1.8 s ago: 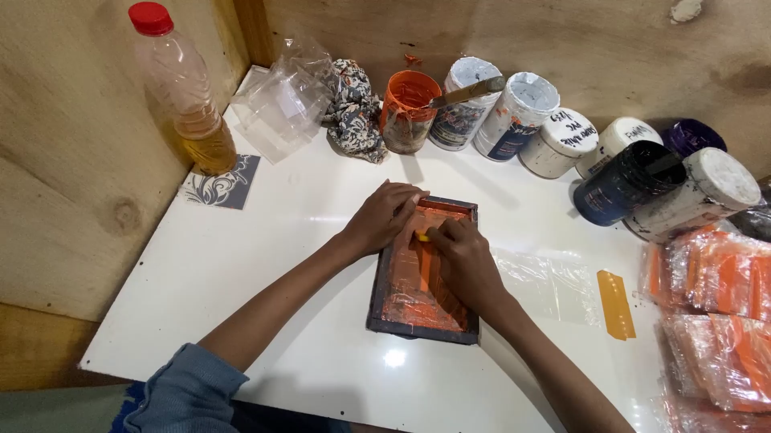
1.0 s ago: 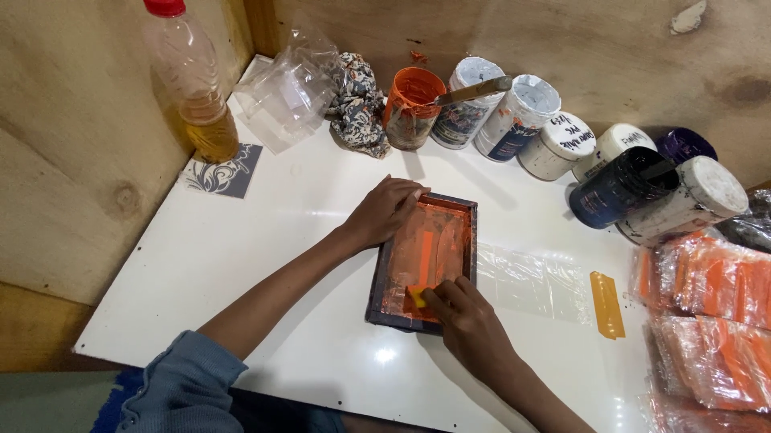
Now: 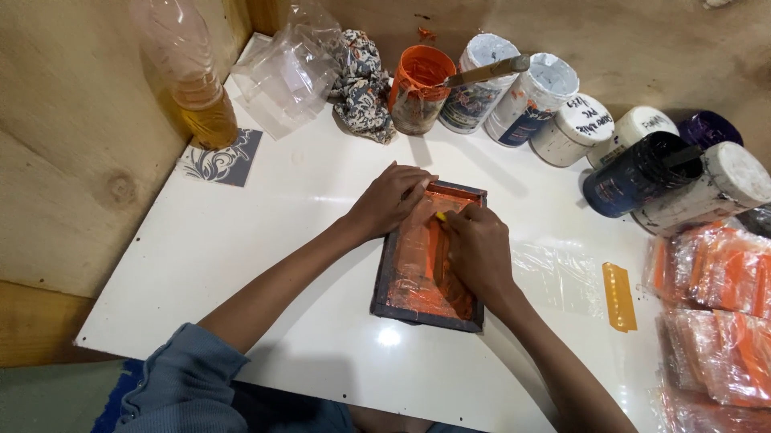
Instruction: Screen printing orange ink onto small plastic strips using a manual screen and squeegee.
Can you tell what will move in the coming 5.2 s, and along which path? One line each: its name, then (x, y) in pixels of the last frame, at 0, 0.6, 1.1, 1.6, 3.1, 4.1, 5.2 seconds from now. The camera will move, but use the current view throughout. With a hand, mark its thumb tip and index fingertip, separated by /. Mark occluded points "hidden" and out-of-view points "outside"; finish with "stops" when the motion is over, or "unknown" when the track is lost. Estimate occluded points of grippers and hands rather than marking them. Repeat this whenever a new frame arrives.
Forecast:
small yellow squeegee: (441, 218) (428, 280) (442, 217) (413, 219) (428, 195) (428, 284) (426, 245)
right hand: (450, 224)/(445, 221) (452, 287)/(437, 278) (452, 225)/(446, 217) (427, 217)/(415, 217) (441, 204)/(433, 199) (451, 290)/(435, 286) (447, 249)/(436, 248)

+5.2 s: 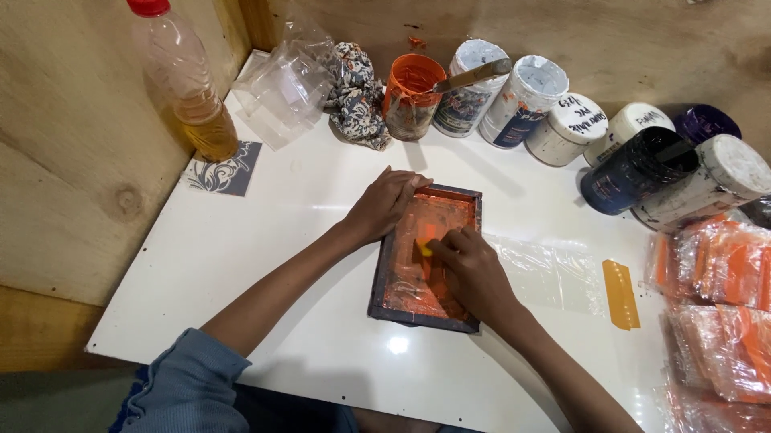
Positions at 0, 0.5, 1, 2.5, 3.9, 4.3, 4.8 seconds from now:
dark-framed printing screen with orange ink: (428, 256) (426, 256) (432, 257) (429, 253) (427, 252) (412, 236) (354, 189)
small yellow squeegee: (423, 248) (427, 303) (498, 230) (554, 227) stops
left hand: (418, 177)/(432, 184) (415, 180)/(431, 183) (419, 180)/(427, 165) (401, 205)/(391, 182) (396, 201)/(389, 180) (387, 203)/(379, 186) (319, 142)/(310, 127)
right hand: (443, 251)/(433, 251) (451, 306)/(429, 300) (484, 220)/(489, 200) (479, 235)/(478, 209) (478, 232)/(478, 207) (478, 231)/(479, 204) (467, 240)/(466, 210)

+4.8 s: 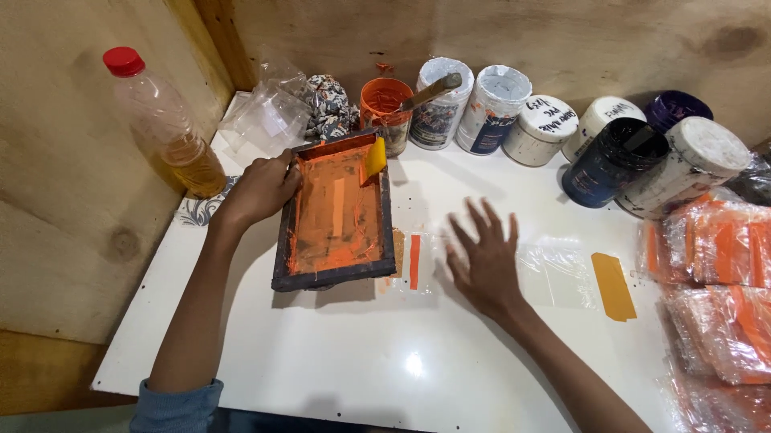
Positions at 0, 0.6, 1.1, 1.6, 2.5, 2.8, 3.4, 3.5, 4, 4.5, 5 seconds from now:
dark-framed printing screen with orange ink: (336, 210) (334, 208) (415, 255) (435, 263) (441, 266) stops
small yellow squeegee: (373, 160) (373, 160) (373, 160) (373, 160) (373, 160) (373, 160) (471, 236) (467, 237) (457, 209) (453, 215) (446, 258)
left hand: (296, 170)/(289, 157) (290, 169)/(281, 157) (372, 214)/(367, 191) (397, 218)/(389, 197) (404, 221)/(395, 200) (408, 219)/(393, 196) (408, 221)/(413, 197) stops
right hand: (450, 249)/(446, 219) (413, 298)/(390, 277) (473, 248)/(468, 223) (481, 262)/(483, 241) (483, 266)/(485, 260) (480, 262)/(498, 245) (484, 239)/(490, 225) (481, 239)/(482, 225) (470, 209)/(462, 201) (463, 221)/(458, 216) (469, 263)/(457, 260)

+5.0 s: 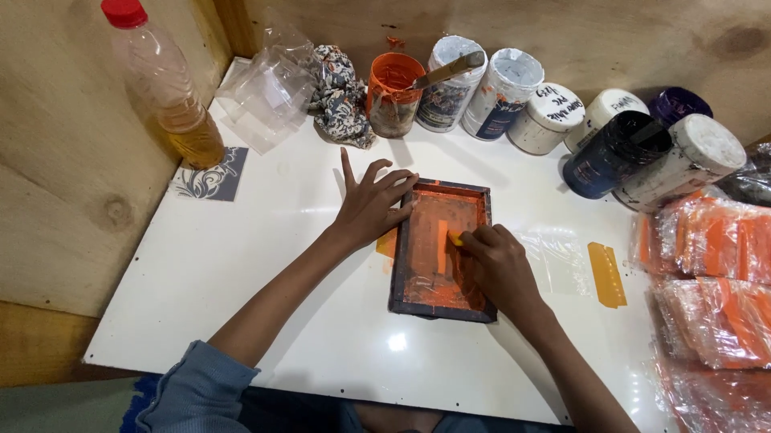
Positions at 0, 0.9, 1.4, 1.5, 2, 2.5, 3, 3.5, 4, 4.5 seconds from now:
dark-framed printing screen with orange ink: (445, 249) (442, 249) (443, 249) (441, 248) (436, 251) (436, 251) (420, 233) (421, 222) (449, 246) (445, 250)
small yellow squeegee: (454, 239) (465, 262) (452, 271) (449, 270) (441, 273) (480, 244) (496, 221) (496, 221) (496, 221) (484, 235)
left hand: (414, 201)/(416, 179) (414, 204)/(417, 181) (414, 203)/(416, 182) (415, 203)/(417, 181) (412, 202)/(417, 180) (418, 221)/(395, 206) (396, 204)/(375, 190) (389, 191)/(376, 183) (413, 217)/(401, 209) (413, 218)/(401, 217)
right hand: (472, 246)/(460, 242) (480, 270)/(482, 255) (460, 279)/(461, 260) (453, 275)/(458, 258) (449, 273)/(452, 253) (484, 242)/(485, 221) (507, 221)/(494, 211) (511, 227)/(501, 208) (497, 231)/(498, 205) (469, 263)/(458, 231)

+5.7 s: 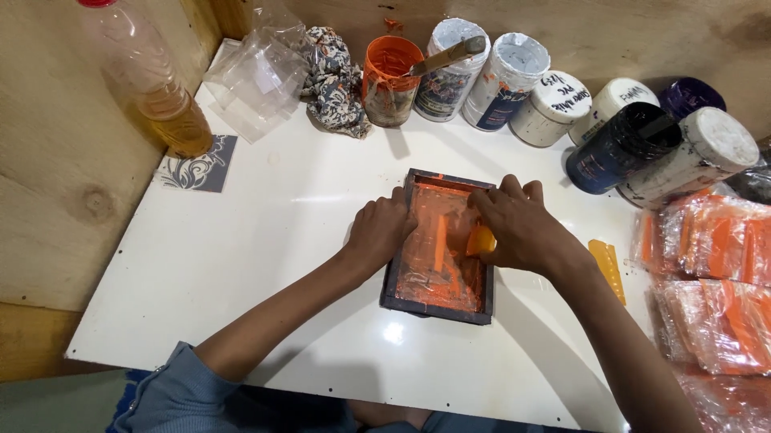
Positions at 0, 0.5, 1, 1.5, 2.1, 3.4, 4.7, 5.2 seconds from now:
small yellow squeegee: (479, 241) (497, 243) (492, 226) (467, 202) (456, 213) (445, 260) (460, 357) (458, 367)
left hand: (410, 223)/(396, 211) (407, 215)/(397, 210) (409, 218)/(396, 208) (414, 195)/(401, 182) (419, 220)/(425, 194) (414, 210)/(416, 175) (404, 211)/(411, 181) (405, 209)/(411, 180)
right hand: (483, 256)/(469, 203) (525, 236)/(502, 222) (487, 221)/(476, 211) (471, 195)/(461, 188) (475, 206)/(468, 193) (463, 247)/(449, 246) (454, 290)/(453, 268) (452, 283)/(453, 260)

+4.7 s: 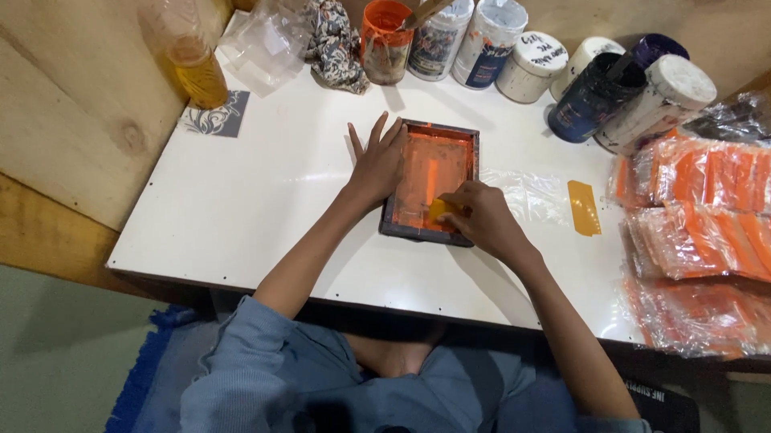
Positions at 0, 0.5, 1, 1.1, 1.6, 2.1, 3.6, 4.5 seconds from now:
small yellow squeegee: (437, 210) (436, 208) (432, 193) (433, 185) (436, 150) (437, 137) (433, 211) (428, 209)
right hand: (443, 217)/(442, 198) (441, 214)/(442, 193) (428, 193)/(435, 178) (428, 185)/(435, 170) (435, 150)/(439, 133) (436, 136)/(439, 119) (451, 212)/(441, 215) (446, 212)/(434, 208)

